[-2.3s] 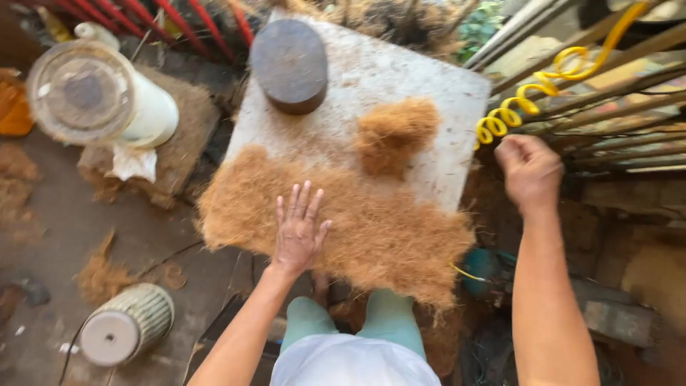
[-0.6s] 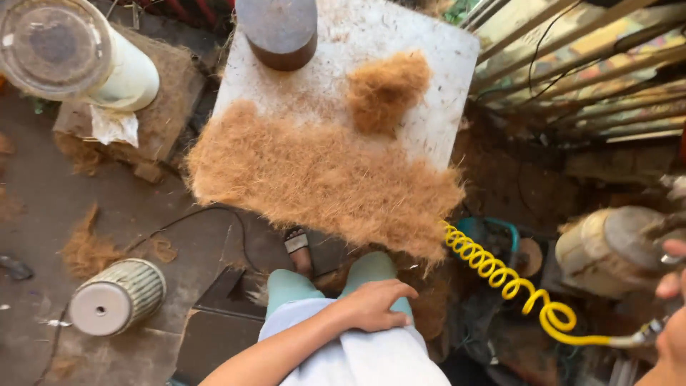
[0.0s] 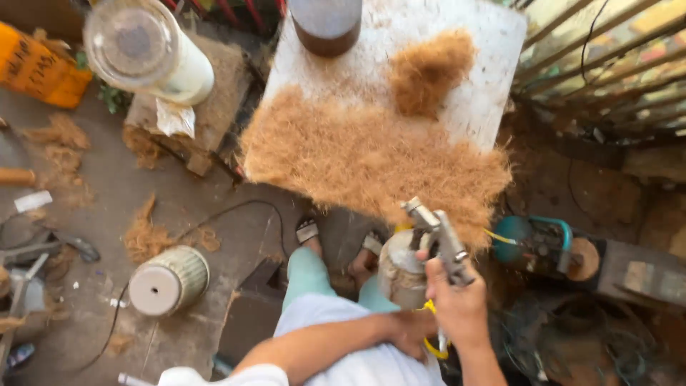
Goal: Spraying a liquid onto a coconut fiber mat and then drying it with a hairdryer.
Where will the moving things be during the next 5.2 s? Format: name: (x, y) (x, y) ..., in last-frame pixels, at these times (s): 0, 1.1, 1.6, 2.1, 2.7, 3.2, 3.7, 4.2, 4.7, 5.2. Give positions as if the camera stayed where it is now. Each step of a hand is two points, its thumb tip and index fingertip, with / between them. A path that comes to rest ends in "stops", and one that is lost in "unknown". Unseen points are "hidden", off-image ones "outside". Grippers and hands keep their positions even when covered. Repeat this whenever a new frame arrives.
metal spray gun with canister: (418, 252) (252, 209) (254, 213) (254, 191) (257, 194) (274, 201) (284, 207) (301, 191) (243, 171) (302, 225)
yellow coiled air hose: (434, 332) (267, 190) (279, 201) (237, 258) (286, 284) (289, 286) (291, 282) (280, 261) (272, 258) (286, 279)
left hand: (424, 362)/(453, 333) (264, 185)/(255, 185) (256, 194)/(252, 185) (260, 240)/(273, 226) (275, 307)/(307, 274) (274, 324)/(306, 309) (287, 320)/(295, 312) (291, 318)/(284, 310) (281, 314)/(297, 312) (279, 343)/(286, 338)
right hand: (432, 259)/(424, 255) (241, 205)/(266, 199) (250, 208)/(258, 220) (254, 180)/(261, 200) (251, 179)/(261, 192) (271, 186)/(280, 208) (283, 194)/(291, 216) (306, 169)/(307, 189) (233, 146)/(245, 169) (303, 213)/(308, 234)

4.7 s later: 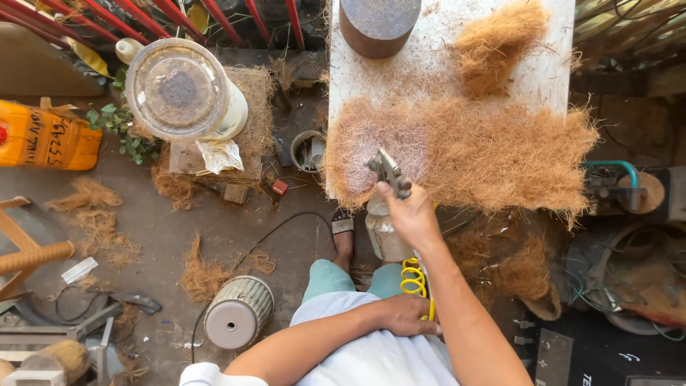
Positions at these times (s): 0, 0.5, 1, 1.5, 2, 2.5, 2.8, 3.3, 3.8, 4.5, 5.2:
metal spray gun with canister: (387, 204) (441, 240) (403, 233) (462, 231) (472, 240) (476, 235) (475, 218) (502, 204) (513, 214) (530, 232) (576, 238)
yellow coiled air hose: (414, 279) (415, 294) (429, 226) (418, 271) (424, 268) (427, 268) (434, 272) (443, 255) (450, 257) (468, 268) (504, 267)
left hand: (440, 330)/(445, 322) (431, 355)/(427, 347) (430, 348)/(429, 337) (438, 343)/(430, 336) (442, 350)/(436, 341) (452, 346)/(444, 338) (466, 340)/(448, 330) (478, 331)/(458, 323) (481, 337)/(461, 328) (500, 351)/(487, 345) (541, 351)/(527, 344)
right hand: (376, 182)/(382, 201) (441, 228)/(447, 246) (397, 236)/(403, 242) (463, 216)/(467, 236) (470, 229)/(472, 247) (476, 225)/(480, 245) (474, 199)/(478, 220) (507, 182)/(503, 197) (520, 193)/(514, 212) (529, 226)/(531, 243) (577, 237)/(573, 245)

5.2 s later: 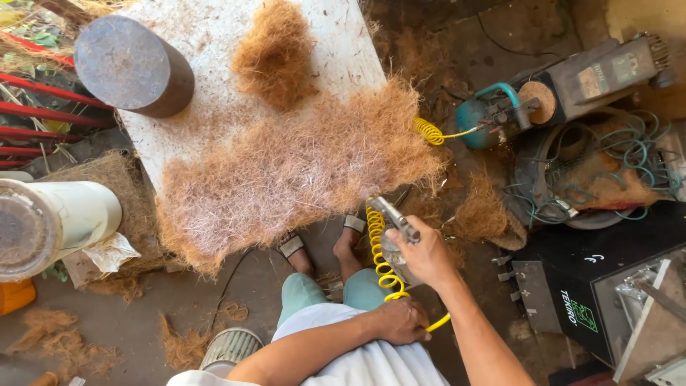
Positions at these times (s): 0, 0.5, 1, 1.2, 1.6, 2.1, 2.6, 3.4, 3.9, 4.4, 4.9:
metal spray gun with canister: (393, 231) (444, 196) (441, 168) (450, 160) (488, 150) (450, 125) (421, 147) (430, 159) (480, 117) (431, 203) (297, 275)
yellow coiled air hose: (382, 263) (403, 243) (409, 228) (419, 218) (471, 197) (461, 193) (462, 189) (454, 208) (460, 194) (419, 227) (314, 280)
left hand: (429, 338)/(421, 332) (464, 313)/(454, 308) (481, 284)/(472, 277) (503, 263)/(493, 258) (564, 228)/(550, 226) (583, 178)/(562, 193) (584, 164)/(573, 168) (583, 198)/(566, 206) (579, 211)/(564, 218) (477, 273)/(473, 267) (358, 338)/(358, 330)
right hand: (389, 232)/(398, 236) (438, 188)/(446, 198) (432, 165)/(443, 172) (445, 156)/(463, 162) (488, 160)/(487, 154) (449, 131)/(454, 126) (424, 154)/(439, 141) (424, 165)/(432, 162) (467, 115)/(486, 115) (427, 203)/(444, 205) (286, 272)/(301, 267)

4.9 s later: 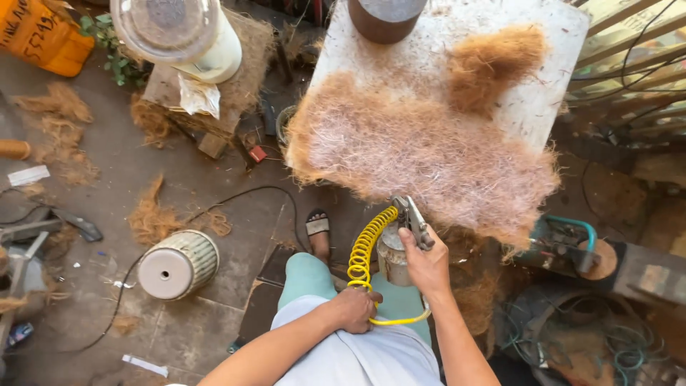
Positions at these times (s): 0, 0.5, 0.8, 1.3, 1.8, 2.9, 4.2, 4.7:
metal spray gun with canister: (403, 238) (315, 202) (302, 198) (307, 170) (371, 187) (499, 274) (644, 237) (606, 180)
yellow coiled air hose: (362, 252) (329, 270) (316, 268) (317, 249) (333, 252) (441, 301) (626, 275) (640, 248)
left hand: (370, 325)/(369, 319) (331, 311)/(331, 306) (319, 310)/(319, 305) (319, 297)/(320, 290) (334, 313)/(329, 303) (376, 293)/(377, 284) (472, 285)/(465, 272) (651, 297)/(615, 235)
right hand: (402, 229)/(405, 235) (308, 189)/(329, 209) (295, 183)/(306, 200) (301, 144)/(305, 156) (384, 157)/(371, 182) (504, 261)/(503, 259) (630, 240)/(636, 235) (600, 187)/(604, 189)

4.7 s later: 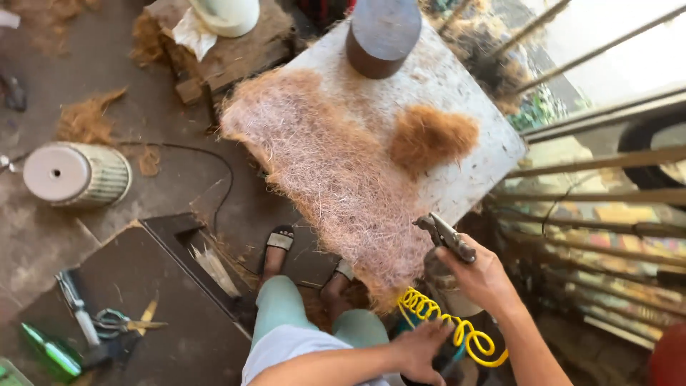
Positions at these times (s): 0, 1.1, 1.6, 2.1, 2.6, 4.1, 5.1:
metal spray gun with canister: (447, 249) (402, 286) (412, 357) (336, 282) (280, 212) (412, 343) outside
yellow coiled air hose: (445, 322) (408, 348) (392, 324) (342, 325) (313, 301) (375, 313) (570, 280)
left hand: outside/(451, 323) outside/(429, 380) (354, 381)/(359, 356) (299, 324)/(300, 306) (242, 316)/(241, 306) (342, 322)/(343, 303) outside
right hand: (439, 251)/(444, 258) (398, 295)/(396, 285) (405, 365)/(414, 348) (311, 299)/(321, 293) (242, 225)/(263, 237) (418, 360)/(424, 356) outside

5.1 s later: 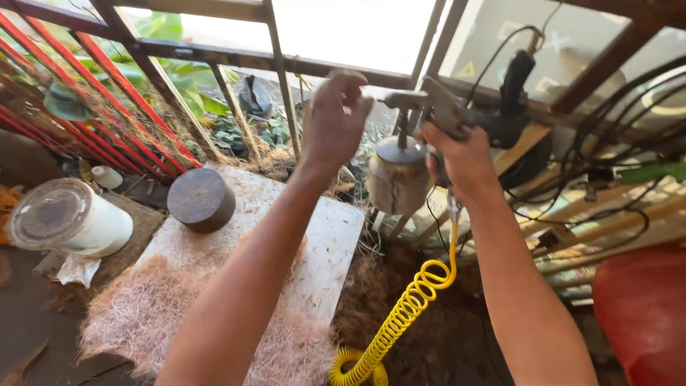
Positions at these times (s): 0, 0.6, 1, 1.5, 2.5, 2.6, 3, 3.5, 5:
metal spray gun with canister: (413, 145) (353, 74) (363, 80) (347, 110) (347, 110) (347, 110) (347, 110) hidden hidden
yellow coiled air hose: (402, 313) (370, 243) (367, 243) (359, 237) stops
black hair dryer: (506, 113) (506, 113) (506, 113) (487, 114) (444, 318) (416, 347) outside outside (321, 382)
left hand: (369, 100)/(366, 85) (355, 33)/outside (374, 61)/(358, 30) (442, 123)/(428, 79) outside/(413, 384) outside outside outside outside
right hand: (421, 123)/(424, 135) (361, 42)/(356, 46) (373, 79)/(371, 72) (486, 107)/(524, 79) (421, 366)/(414, 364) outside outside outside outside

